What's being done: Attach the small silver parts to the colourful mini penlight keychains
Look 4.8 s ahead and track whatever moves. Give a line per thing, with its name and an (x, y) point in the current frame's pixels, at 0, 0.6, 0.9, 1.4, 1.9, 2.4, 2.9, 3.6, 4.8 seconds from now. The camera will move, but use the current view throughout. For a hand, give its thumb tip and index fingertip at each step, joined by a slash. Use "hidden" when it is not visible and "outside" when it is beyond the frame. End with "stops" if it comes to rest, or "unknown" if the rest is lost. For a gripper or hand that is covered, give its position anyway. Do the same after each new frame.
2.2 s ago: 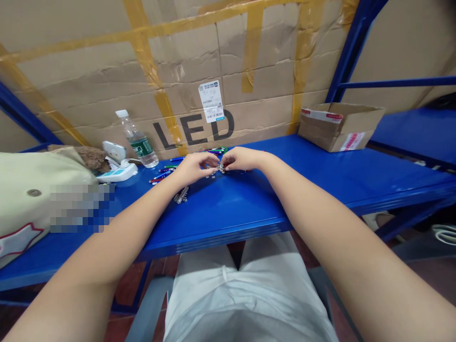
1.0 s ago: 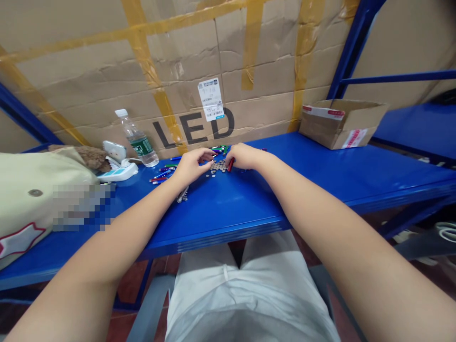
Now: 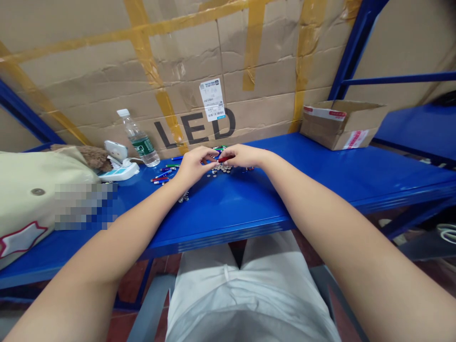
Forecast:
left hand: (218, 163)/(218, 156) (217, 173)/(217, 172) (216, 167)/(217, 168) (216, 161)/(221, 159) (214, 172)/(215, 171) (216, 170)/(215, 173) (216, 155)/(217, 156) (214, 169)/(213, 169) (218, 160)/(218, 159)

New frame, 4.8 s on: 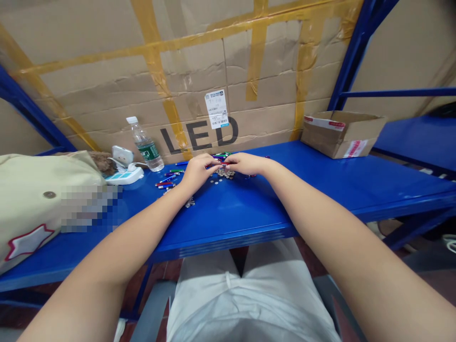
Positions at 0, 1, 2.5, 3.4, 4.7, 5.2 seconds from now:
red mini penlight: (225, 164) (229, 166) (232, 157) stops
left hand: (222, 166)/(221, 165) (200, 172)/(198, 170) (216, 160)/(220, 157) (221, 153)/(214, 156) (224, 155)/(223, 154) (223, 159)/(223, 157)
right hand: (225, 167)/(225, 172) (228, 169)/(227, 171) (232, 161)/(231, 163) (230, 163)/(228, 166) (230, 162)/(228, 164) (231, 161)/(228, 161)

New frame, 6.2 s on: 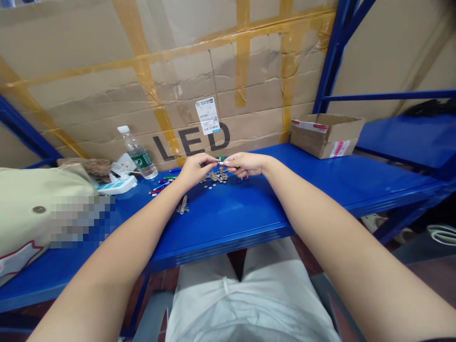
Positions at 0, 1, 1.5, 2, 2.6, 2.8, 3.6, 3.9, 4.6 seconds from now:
red mini penlight: (226, 164) (221, 162) (226, 154) (249, 132) (225, 151) (226, 153) stops
silver end cap with keychain: (219, 163) (218, 162) (221, 155) (242, 131) (221, 149) stops
bunch of penlight keychains: hidden hidden hidden (247, 169) (216, 161) stops
left hand: (216, 164)/(218, 162) (218, 163)/(216, 162) (223, 155)/(220, 155) (247, 177)/(246, 180) (220, 151)/(216, 162) (221, 150)/(216, 162) (220, 157)/(216, 161) stops
right hand: (222, 165)/(227, 169) (219, 161)/(223, 168) (223, 157)/(225, 159) (244, 130)/(247, 135) (217, 154)/(221, 158) (219, 157)/(221, 161) (222, 151)/(226, 154) stops

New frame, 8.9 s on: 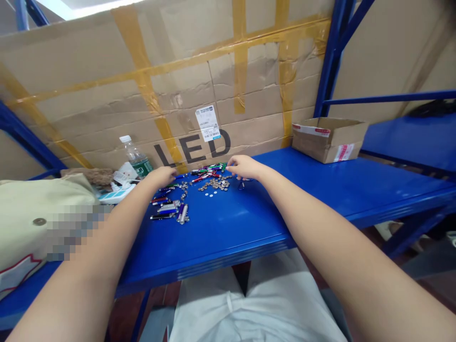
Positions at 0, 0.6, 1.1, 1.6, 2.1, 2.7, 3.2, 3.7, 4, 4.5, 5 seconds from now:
blue mini penlight: (177, 177) (198, 164) (226, 177) (222, 179) (221, 178) (221, 176) (219, 172) (228, 178) (224, 171) (220, 173) (219, 171)
left hand: (174, 178)/(177, 177) (197, 163)/(194, 160) (215, 188)/(215, 186) (217, 179)/(219, 178) (217, 177)/(217, 176) (215, 188)/(217, 187) (212, 177)/(213, 168) (216, 182)/(217, 177) (217, 178)/(216, 173) (217, 175)/(215, 171) (213, 184)/(214, 183)
right hand: (226, 169)/(227, 169) (223, 171)/(222, 164) (231, 182)/(229, 182) (229, 183)/(226, 181) (227, 183)/(223, 180) (226, 181)/(220, 176) (227, 177)/(221, 175) (233, 177)/(225, 179) (230, 171)/(221, 170) (223, 176)/(218, 173) (219, 179)/(219, 174)

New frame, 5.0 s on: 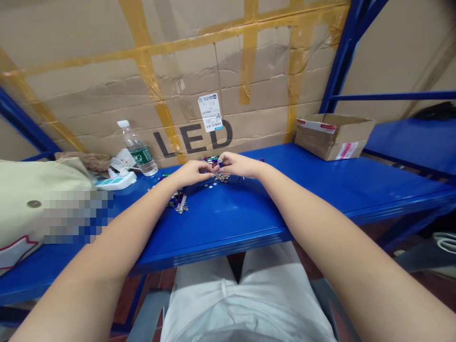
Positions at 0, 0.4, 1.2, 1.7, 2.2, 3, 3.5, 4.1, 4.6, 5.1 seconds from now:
left hand: (213, 175)/(214, 174) (216, 181)/(220, 180) (217, 167)/(216, 163) (217, 162)/(216, 157) (216, 167)/(216, 166) (211, 182)/(211, 181) (206, 186)/(206, 185) (206, 186)/(203, 187) (205, 182)/(207, 181) (206, 184)/(203, 183)
right hand: (220, 170)/(219, 165) (220, 166)/(219, 161) (229, 166)/(223, 164) (227, 168)/(223, 166) (229, 167)/(224, 165) (230, 168)/(227, 166) (230, 170)/(225, 168) stops

